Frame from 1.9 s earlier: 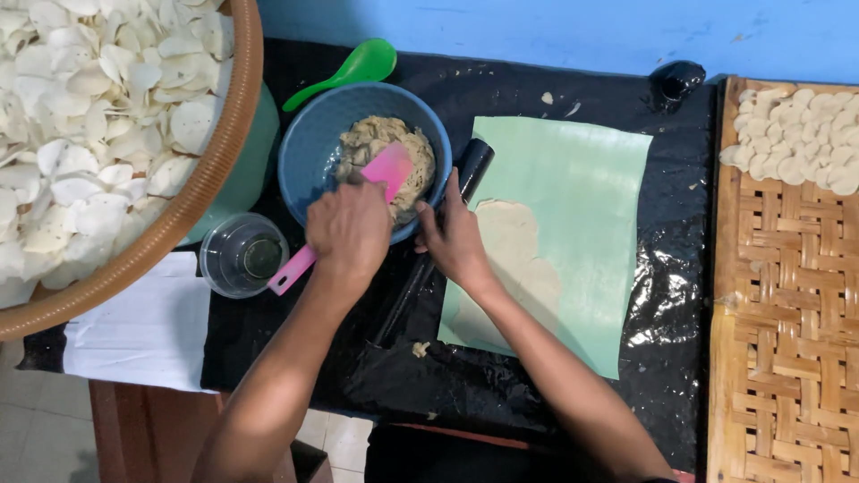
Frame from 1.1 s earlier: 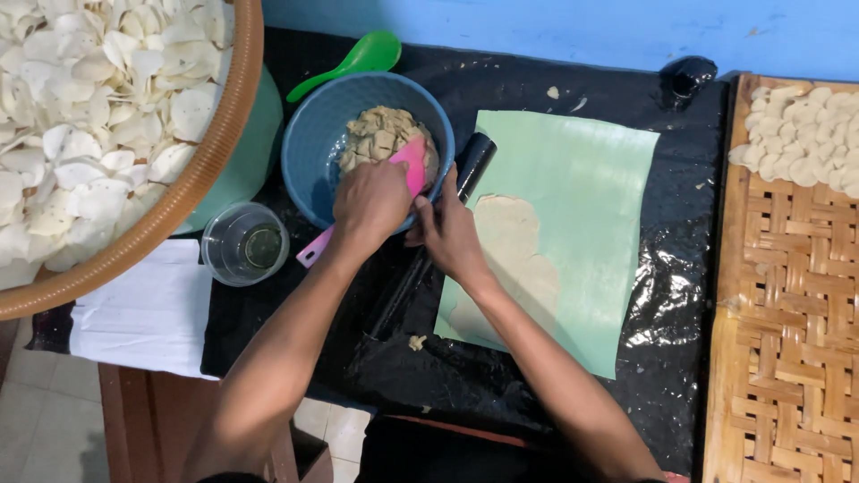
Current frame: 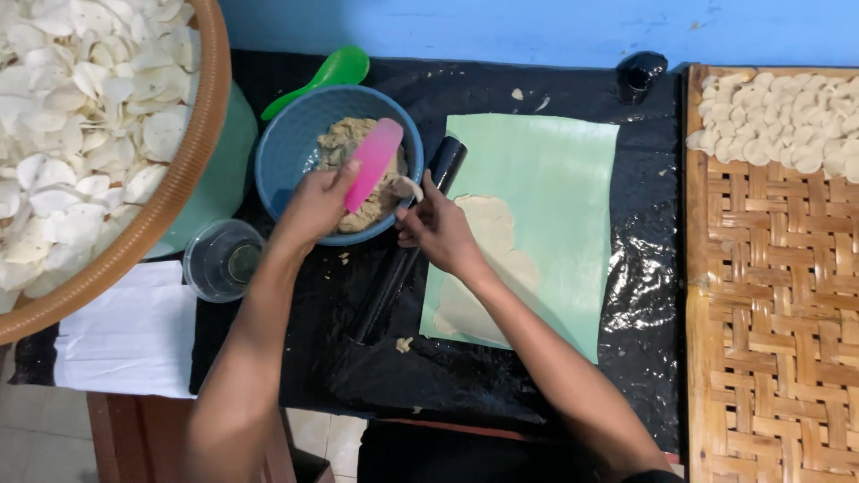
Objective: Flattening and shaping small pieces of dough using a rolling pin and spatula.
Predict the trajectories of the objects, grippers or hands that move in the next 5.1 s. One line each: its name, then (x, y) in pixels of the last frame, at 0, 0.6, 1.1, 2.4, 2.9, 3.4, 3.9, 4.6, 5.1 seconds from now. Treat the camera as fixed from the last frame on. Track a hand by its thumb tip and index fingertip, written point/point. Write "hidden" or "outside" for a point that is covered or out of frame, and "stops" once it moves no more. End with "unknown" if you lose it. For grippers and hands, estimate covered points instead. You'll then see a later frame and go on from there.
pink spatula: (352, 199) (337, 230) (366, 249) (329, 209) stops
black rolling pin: (408, 241) (408, 241) (408, 241) (408, 241) (416, 234) (507, 302) (515, 300) (523, 280) (517, 325)
piece of beige dough: (405, 188) (390, 191) (424, 203) (520, 300) stops
left hand: (358, 166)/(360, 205) (354, 200)/(341, 217) (387, 216)/(369, 237) (356, 214)/(339, 183) (408, 289)/(380, 257) (464, 318)/(487, 280) (510, 308)/(492, 256) (519, 291)/(505, 256) (500, 344)/(495, 302)
right hand: (402, 211)/(422, 169) (396, 216)/(418, 174) (444, 222)/(447, 177) (528, 344)/(552, 348) (552, 351)/(585, 330) (589, 295)/(607, 265) (562, 292)/(579, 260) (607, 205)/(615, 195) (561, 316)/(577, 285)

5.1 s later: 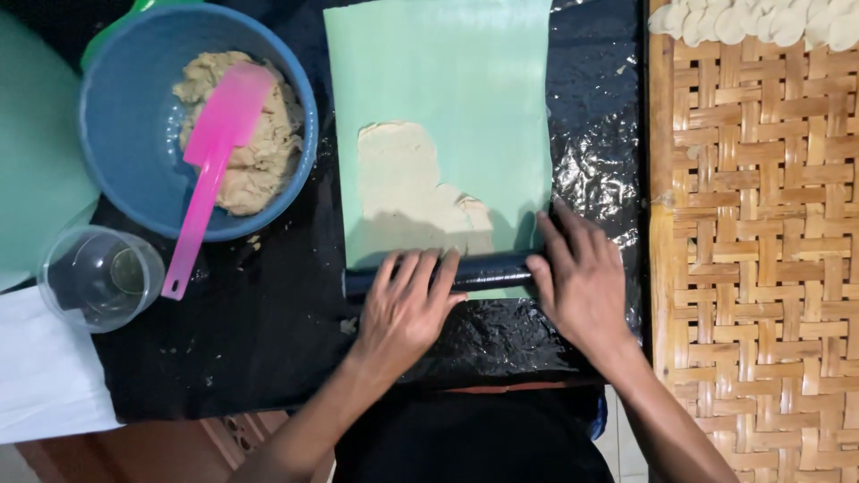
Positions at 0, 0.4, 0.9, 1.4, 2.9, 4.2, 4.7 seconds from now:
black rolling pin: (481, 272) (485, 256) (489, 268) (487, 295) (487, 247) (484, 203) (488, 233)
left hand: (464, 299)/(452, 252) (486, 237)/(444, 178) (480, 272)/(449, 220) (469, 313)/(466, 269) (493, 242)/(454, 187) (492, 161)/(470, 121) (470, 265)/(462, 214)
right hand: (530, 256)/(547, 213) (534, 221)/(546, 178) (531, 273)/(561, 229) (526, 320)/(553, 273) (516, 239)/(546, 186) (525, 109)/(546, 64) (541, 199)/(548, 167)

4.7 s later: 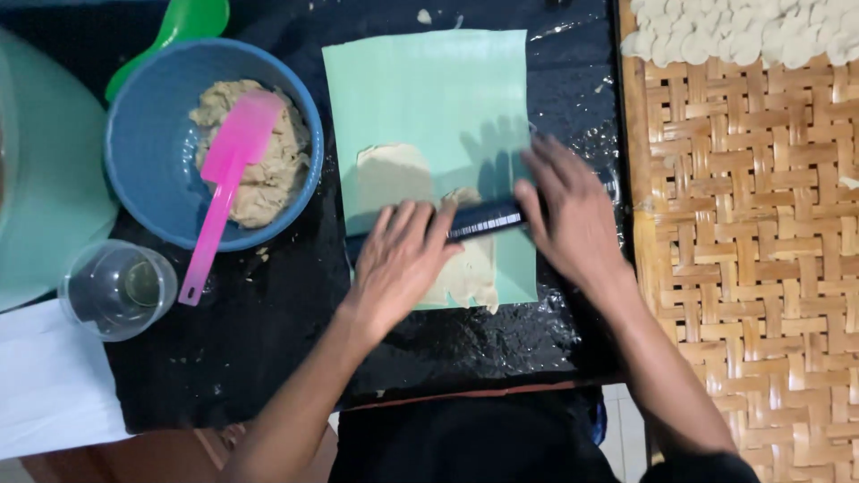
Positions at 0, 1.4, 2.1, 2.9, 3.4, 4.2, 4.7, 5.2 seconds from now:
black rolling pin: (476, 223) (479, 210) (476, 196) (473, 197) (462, 232) (475, 263) (472, 256) (465, 294)
left hand: (458, 251)/(448, 202) (473, 179)/(436, 122) (476, 155)/(435, 90) (472, 165)/(429, 109) (445, 249)/(436, 217) (453, 266)/(414, 215) (448, 273)/(415, 223) (440, 317)/(418, 279)
right hand: (523, 185)/(530, 155) (509, 171)/(528, 126) (496, 147)/(520, 97) (528, 211)/(542, 181) (510, 208)/(527, 177) (501, 263)/(529, 215) (503, 274)/(532, 230) (504, 306)/(515, 272)

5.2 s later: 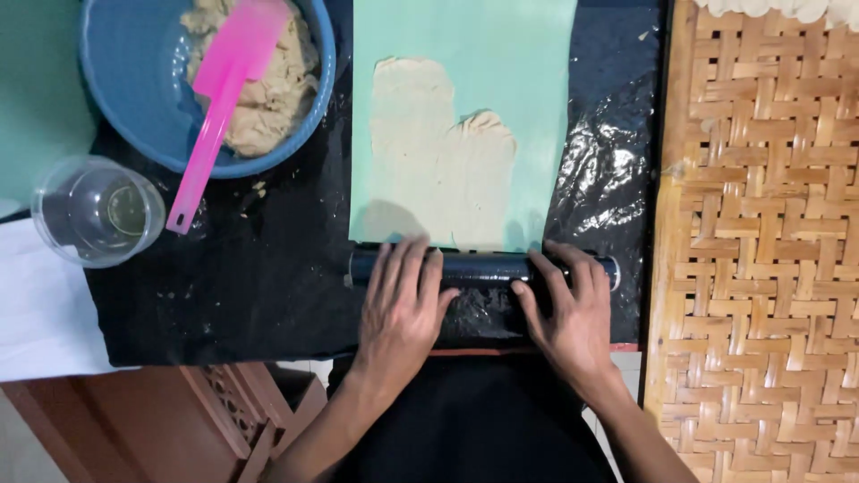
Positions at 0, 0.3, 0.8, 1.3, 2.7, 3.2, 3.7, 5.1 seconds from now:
black rolling pin: (483, 270) (486, 279) (497, 211) (490, 196) (508, 134) (501, 207) (492, 147) (467, 141)
light green plastic sheet: (459, 107) (459, 107) (462, 113) (447, 163) (447, 163) (447, 163) (447, 163) (457, 149)
left hand: (455, 291)/(436, 250) (446, 298)/(447, 259) (457, 242)/(450, 198) (464, 222)/(451, 164) (481, 171)/(481, 116) (478, 237)/(470, 190) (488, 122)/(443, 57) (447, 180)/(431, 130)
right hand: (521, 284)/(537, 250) (576, 260)/(596, 233) (547, 251)/(556, 228) (552, 205)/(570, 161) (519, 12)/outside (536, 210)/(546, 172) (518, 105)/(534, 51) (547, 283)/(548, 267)

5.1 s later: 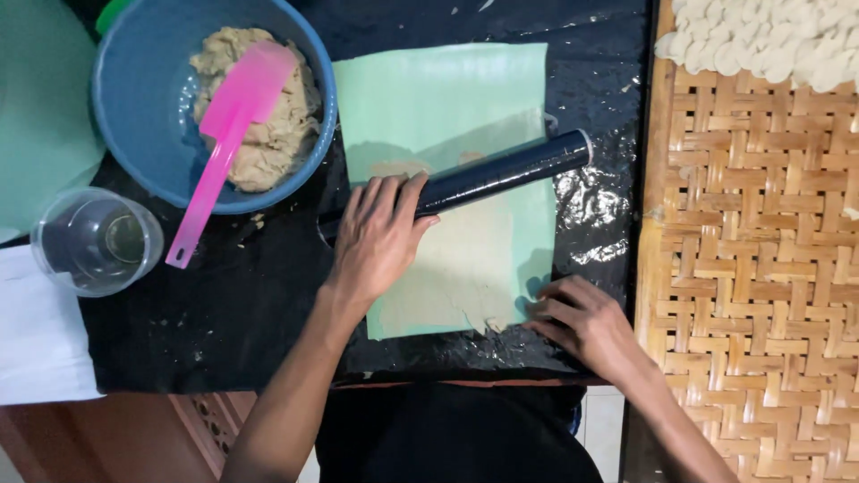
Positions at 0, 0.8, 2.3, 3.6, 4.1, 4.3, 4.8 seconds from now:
pink spatula: (232, 134) (232, 134) (276, 173) (419, 253) (406, 271) (392, 288) (405, 280)
black rolling pin: (456, 186) (457, 196) (466, 289) (479, 293) (468, 301) (467, 303) (461, 307)
light green plastic sheet: (450, 188) (443, 117) stops
left hand: (436, 223)/(421, 175) (443, 175)/(404, 117) (269, 217)/(243, 188) (420, 255)/(405, 257) (419, 272)/(391, 278) (406, 283)/(377, 296) (420, 296)/(390, 290)
right hand: (535, 324)/(536, 308) (487, 140)/(524, 80) (507, 301)/(526, 288) (483, 301)/(535, 240) (487, 323)/(528, 266) (491, 321)/(514, 279) (486, 325)/(510, 294)

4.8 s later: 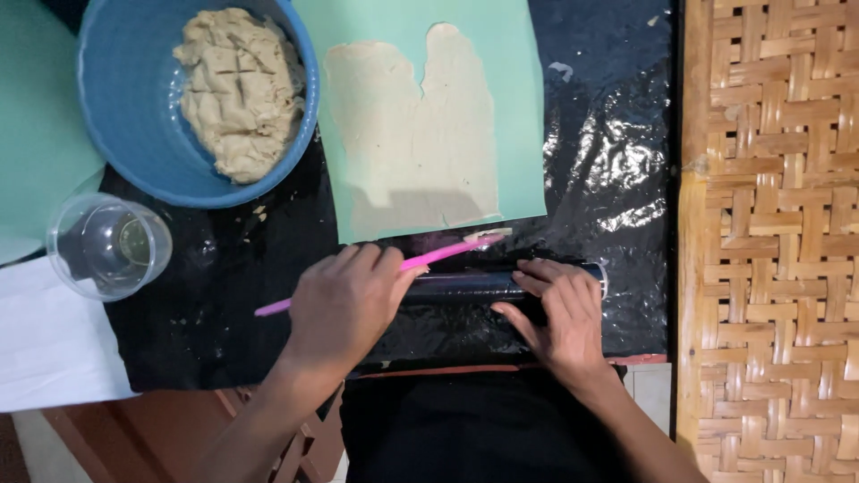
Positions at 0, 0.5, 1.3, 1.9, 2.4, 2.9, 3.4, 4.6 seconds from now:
pink spatula: (405, 264) (387, 260) (411, 259) (375, 226) (428, 209) (408, 213) (154, 187) (180, 43)
black rolling pin: (470, 287) (468, 290) (470, 297) (469, 298) (473, 300) (477, 295) (462, 254) (462, 240)
small dough scrap: (486, 236) (472, 239) (487, 229) (443, 181) (518, 169) (500, 189) stops
left hand: (421, 280)/(389, 276) (401, 249)/(370, 282) (434, 242)/(397, 277) (386, 220)/(366, 244) (433, 216)/(421, 206) (411, 232)/(404, 184) (142, 187)/(147, 205) outside/(167, 11)
right hand: (498, 304)/(521, 271) (500, 306)/(520, 277) (500, 292)/(530, 241) (498, 299)/(528, 269) (499, 300)/(527, 270) (494, 305)/(527, 265) (484, 273)/(500, 235) (279, 89)/(277, 1)

